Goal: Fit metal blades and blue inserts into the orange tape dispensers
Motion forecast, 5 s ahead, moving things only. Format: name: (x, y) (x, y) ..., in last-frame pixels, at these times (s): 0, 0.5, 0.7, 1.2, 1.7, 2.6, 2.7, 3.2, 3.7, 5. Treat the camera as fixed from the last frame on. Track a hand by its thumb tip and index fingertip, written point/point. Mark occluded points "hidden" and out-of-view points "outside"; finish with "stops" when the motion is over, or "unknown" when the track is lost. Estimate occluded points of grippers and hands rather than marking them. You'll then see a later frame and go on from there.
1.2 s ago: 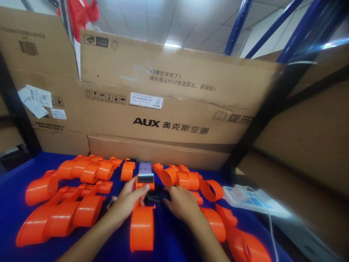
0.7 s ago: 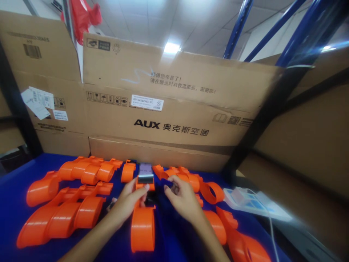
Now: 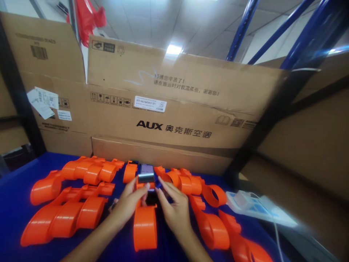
orange tape dispenser: (145, 218) (145, 218) (145, 218) (144, 218) (145, 232) (139, 217) (138, 216) (133, 217) (135, 223) (161, 199)
small blue insert: (158, 186) (156, 184) (155, 184) (155, 184) (161, 192) (139, 178) (135, 177) (129, 176) (132, 181) hidden
left hand: (150, 183)/(149, 183) (151, 183)/(149, 183) (151, 183)/(149, 184) (150, 183)/(149, 187) (157, 201)/(154, 177) (138, 175)/(152, 173) (135, 172)/(150, 172) (128, 170)/(144, 172) (133, 176)/(150, 177) (152, 189)/(147, 173)
right hand: (159, 188)/(157, 176) (158, 191)/(155, 178) (159, 193)/(153, 181) (158, 193)/(153, 178) (166, 187)/(155, 176) (165, 183)/(165, 189) (160, 190)/(163, 195) (154, 206)/(156, 207) (173, 180)/(175, 192) (167, 193)/(165, 179)

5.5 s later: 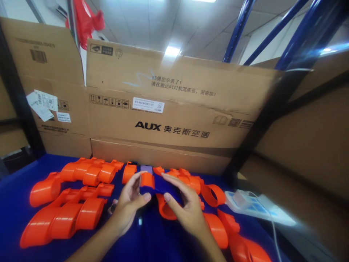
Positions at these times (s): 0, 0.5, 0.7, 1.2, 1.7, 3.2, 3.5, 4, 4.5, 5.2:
orange tape dispenser: (160, 197) (157, 182) (154, 181) (151, 181) (165, 185) (182, 179) (196, 179) (199, 174) (200, 174) (174, 180)
orange tape dispenser: (163, 172) hidden hidden hidden hidden hidden hidden hidden (177, 186) (152, 178)
blue plastic cover plate: (168, 188) (159, 193) (159, 194) (158, 193) (179, 172) (160, 165) (169, 165) (180, 165) (179, 168) hidden
left hand: (150, 191)/(145, 172) (150, 198)/(143, 174) (148, 190)/(142, 176) (147, 188)/(141, 176) (160, 209)/(154, 178) (160, 189)/(163, 173) (164, 181)/(174, 171) unknown
right hand: (165, 192)/(164, 175) (158, 202)/(162, 180) (157, 201)/(162, 181) (157, 201)/(162, 179) (182, 179)/(173, 175) (162, 192)/(172, 168) (178, 182)/(183, 166) (201, 173)/(197, 166) (201, 172)/(196, 166) (172, 178)/(169, 172)

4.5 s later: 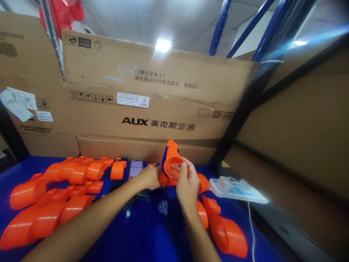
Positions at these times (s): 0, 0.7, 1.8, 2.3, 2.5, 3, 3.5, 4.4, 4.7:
orange tape dispenser: (172, 162) (155, 169) (150, 173) stops
orange tape dispenser: (162, 177) (135, 169) (143, 185) (150, 193) (142, 189) (125, 181) (118, 180) (116, 177) (116, 178)
left hand: (165, 187)/(168, 172) (142, 177)/(141, 155) (139, 202)/(152, 175) (147, 217)/(160, 183) (140, 179)/(145, 162) (126, 163)/(133, 171) (117, 159)/(125, 171) (115, 156)/(122, 168) (116, 156)/(122, 168)
right hand: (183, 161)/(180, 157) (159, 169)/(156, 165) (157, 167)/(159, 161) (164, 165)/(162, 170) unknown

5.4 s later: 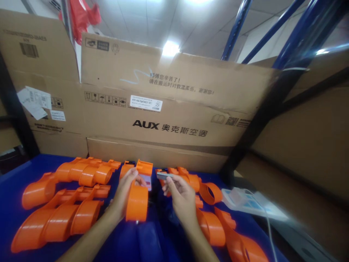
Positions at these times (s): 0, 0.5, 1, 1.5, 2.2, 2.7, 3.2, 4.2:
orange tape dispenser: (139, 195) (146, 210) (147, 207) (149, 213) (147, 210) hidden hidden (152, 220)
black plastic blade holder: hidden hidden hidden hidden hidden hidden (153, 200) (160, 183)
left hand: (138, 170)/(140, 181) (147, 177)/(147, 186) (145, 175)/(146, 187) (151, 181)/(152, 185) (147, 177)/(145, 191) unknown
right hand: (168, 177)/(164, 178) (172, 176)/(169, 177) (168, 178)/(165, 179) (167, 179)/(165, 183) (170, 180)/(165, 176) (161, 188)/(156, 181) (160, 208)/(152, 201) (166, 189)/(162, 181)

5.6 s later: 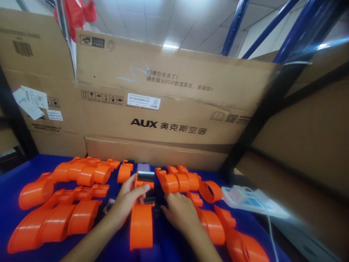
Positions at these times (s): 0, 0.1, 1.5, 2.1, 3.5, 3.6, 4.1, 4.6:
orange tape dispenser: (142, 216) (142, 216) (140, 219) (146, 220) (143, 219) (142, 225) (143, 231) (132, 210)
small blue insert: hidden hidden (167, 191) (168, 191) (155, 184) (159, 187) (153, 191) (135, 171)
left hand: (149, 184)/(147, 181) (149, 184)/(147, 180) (147, 183)/(147, 179) (151, 184)/(150, 180) (150, 184)/(151, 175) (153, 187)/(149, 169) (157, 194)/(158, 180) (135, 169)/(143, 167)
right hand: (164, 205)/(166, 200) (164, 204)/(166, 199) (158, 187)/(159, 182) (160, 185)/(164, 182) (160, 188)/(155, 180) (164, 183)/(160, 173) (157, 188)/(157, 184) (155, 196)/(162, 206)

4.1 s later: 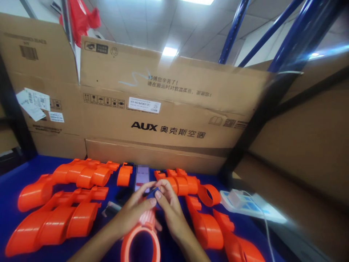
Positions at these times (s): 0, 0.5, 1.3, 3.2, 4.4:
orange tape dispenser: (142, 234) (132, 213) (131, 212) hidden (141, 186)
small blue insert: (152, 194) (135, 174) (132, 173) hidden hidden
blue plastic cover plate: hidden hidden hidden (163, 185) (156, 191)
left hand: (156, 197)/(157, 183) (135, 172)/(143, 170) (132, 171)/(139, 170) unknown
right hand: (157, 191)/(157, 187) (154, 198)/(162, 209) (154, 204)/(162, 218) (165, 186)/(162, 177) (154, 200)/(160, 176)

